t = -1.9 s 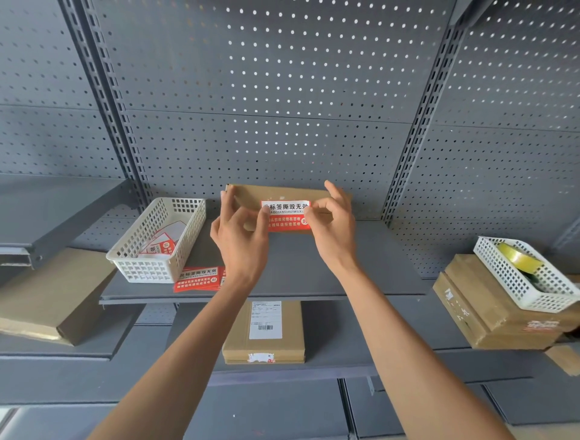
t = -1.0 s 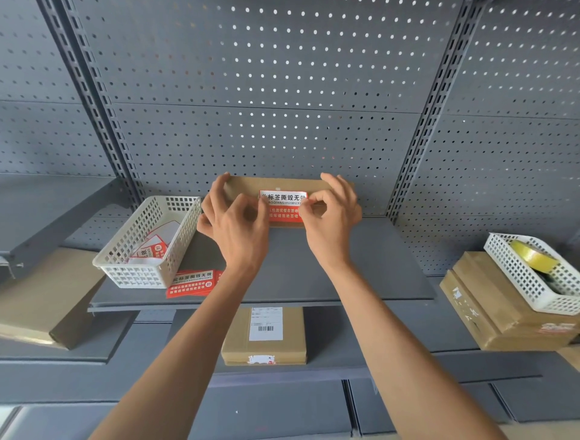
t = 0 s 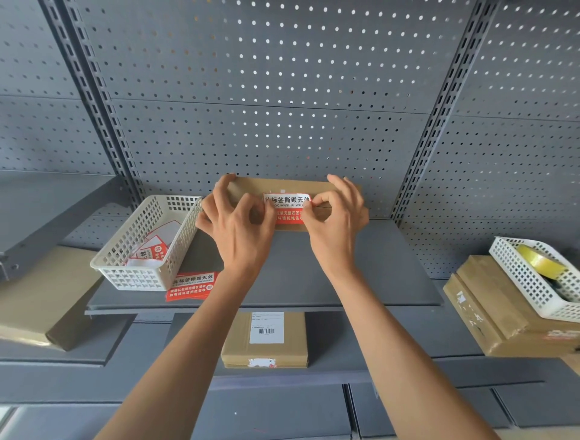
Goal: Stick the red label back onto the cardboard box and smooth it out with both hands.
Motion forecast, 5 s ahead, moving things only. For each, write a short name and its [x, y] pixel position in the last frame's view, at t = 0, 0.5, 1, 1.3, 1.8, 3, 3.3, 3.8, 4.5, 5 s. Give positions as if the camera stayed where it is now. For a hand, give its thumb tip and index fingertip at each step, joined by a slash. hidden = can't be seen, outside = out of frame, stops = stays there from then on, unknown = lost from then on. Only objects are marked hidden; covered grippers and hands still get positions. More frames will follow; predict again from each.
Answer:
left hand: [268, 200]/[260, 217] [267, 200]/[253, 208] [280, 190]/[257, 205] [274, 190]/[257, 204] [260, 192]/[254, 197] [264, 193]/[255, 191] [266, 197]/[255, 189] [266, 215]/[262, 197] [293, 198]/[264, 195] [293, 219]/[265, 194]
right hand: [306, 203]/[314, 207] [308, 200]/[331, 177] [287, 189]/[316, 180] [292, 188]/[316, 181] [315, 191]/[316, 182] [315, 192]/[316, 180] [312, 197]/[316, 180] [310, 212]/[317, 179] [296, 194]/[311, 177] [290, 213]/[314, 176]

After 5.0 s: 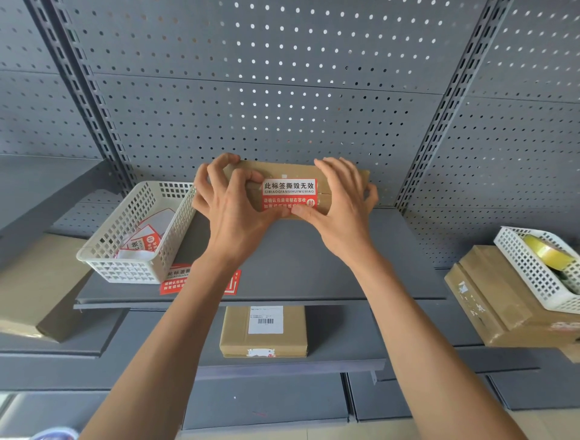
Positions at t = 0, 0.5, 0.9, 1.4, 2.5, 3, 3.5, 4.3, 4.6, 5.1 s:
left hand: [295, 209]/[264, 181] [292, 208]/[265, 182] [280, 207]/[264, 179] [267, 210]/[263, 181] [265, 182]/[257, 183] [278, 173]/[253, 182] [260, 175]/[251, 179] [258, 192]/[254, 172] [259, 204]/[255, 173] [282, 209]/[256, 171]
right hand: [292, 203]/[317, 162] [286, 199]/[316, 162] [296, 203]/[318, 161] [311, 207]/[319, 163] [321, 181]/[319, 165] [303, 176]/[318, 168] [314, 174]/[318, 167] [313, 187]/[317, 164] [310, 201]/[319, 164] [301, 207]/[315, 162]

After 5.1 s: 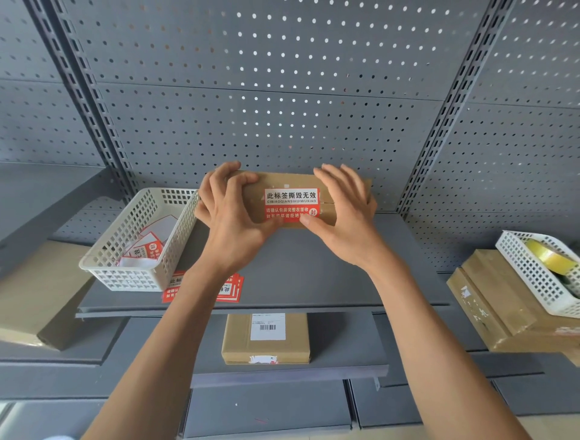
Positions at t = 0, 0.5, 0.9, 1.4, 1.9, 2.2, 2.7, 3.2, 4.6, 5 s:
left hand: [285, 216]/[259, 179] [297, 216]/[258, 178] [277, 216]/[256, 179] [264, 220]/[260, 183] [290, 198]/[258, 188] [275, 198]/[257, 188] [260, 193]/[260, 187] [276, 180]/[256, 184] [299, 218]/[265, 183] [281, 224]/[263, 185]
right hand: [304, 214]/[318, 169] [298, 214]/[319, 169] [308, 215]/[319, 169] [321, 216]/[320, 170] [296, 195]/[319, 178] [317, 192]/[320, 177] [331, 184]/[320, 175] [305, 181]/[320, 175] [291, 216]/[313, 170] [306, 221]/[314, 173]

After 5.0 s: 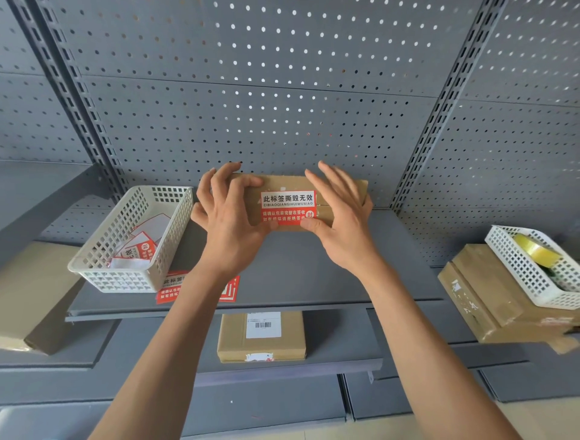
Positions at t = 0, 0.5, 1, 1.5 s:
red and white label sticker: [288, 208] [288, 211] [285, 235] [297, 270]
brown cardboard box: [290, 203] [290, 207] [289, 222] [298, 233]
left hand: [278, 222]/[259, 183] [253, 227]/[259, 184] [252, 256]/[259, 211] [277, 297]/[271, 253]
right hand: [303, 220]/[311, 171] [321, 225]/[311, 176] [341, 248]/[310, 200] [344, 288]/[316, 241]

